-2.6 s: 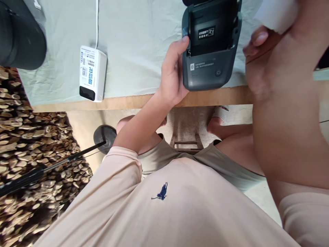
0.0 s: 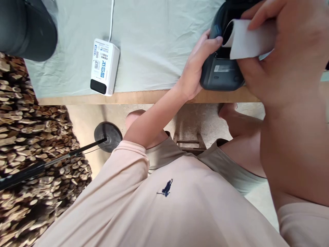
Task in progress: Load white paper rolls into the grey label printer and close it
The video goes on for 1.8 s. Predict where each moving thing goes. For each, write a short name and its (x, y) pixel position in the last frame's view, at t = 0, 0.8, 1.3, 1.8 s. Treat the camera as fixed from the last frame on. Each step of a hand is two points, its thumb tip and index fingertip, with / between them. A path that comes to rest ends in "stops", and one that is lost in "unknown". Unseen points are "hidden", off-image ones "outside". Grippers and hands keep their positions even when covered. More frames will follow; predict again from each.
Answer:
grey label printer: (225, 55) (236, 47) (239, 43) (237, 46)
white paper roll with wide core: (250, 38) (235, 51) (230, 65) (221, 79)
left hand: (219, 38)/(231, 38) (221, 63)/(229, 37) (223, 63)/(233, 34) (217, 53)/(235, 33)
right hand: (245, 53)/(241, 21) (294, 24)/outside (259, 55)/(264, 22) (245, 57)/outside

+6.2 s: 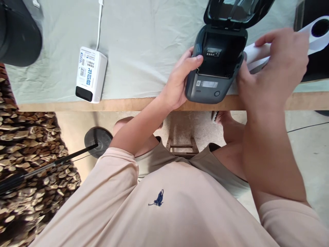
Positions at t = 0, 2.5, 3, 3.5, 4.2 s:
white paper roll with narrow core: hidden (289, 33) (298, 22) (266, 36) (230, 51)
left hand: (200, 57)/(214, 49) (193, 51)/(213, 48) (196, 51)/(211, 45) (201, 55)/(213, 48) (205, 59)/(212, 49)

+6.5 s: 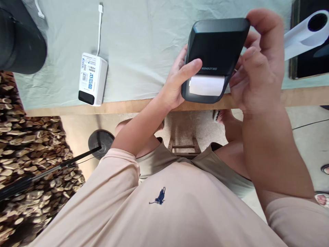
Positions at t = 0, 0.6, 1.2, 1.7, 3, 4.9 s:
grey label printer: (212, 60) (214, 65) (213, 62) (216, 66) (208, 59) (209, 66)
white paper roll with narrow core: (207, 84) (208, 89) (205, 83) (220, 62) (276, 23) hidden
white paper roll with wide core: (310, 32) (310, 32) (310, 32) (310, 32) (310, 32) (237, 37)
left hand: (200, 58)/(207, 41) (199, 62)/(209, 52) (191, 60)/(187, 71) (203, 63)/(213, 55) (191, 51)/(208, 56) (202, 60)/(206, 51)
right hand: (250, 53)/(250, 17) (223, 71)/(240, 22) (222, 80)/(250, 14) outside (264, 24)/(268, 13) (243, 49)/(243, 12)

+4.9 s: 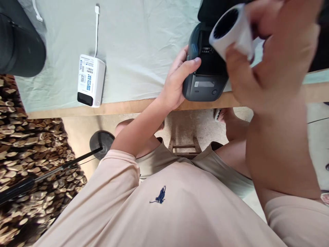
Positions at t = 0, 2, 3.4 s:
grey label printer: (206, 64) (214, 55) (213, 60)
white paper roll with wide core: (232, 33) (213, 69) (207, 86)
left hand: (199, 58)/(203, 49) (204, 79)/(197, 35) (183, 60)/(186, 61)
right hand: (239, 45)/(239, 7) (250, 33)/outside (231, 76)/(255, 9)

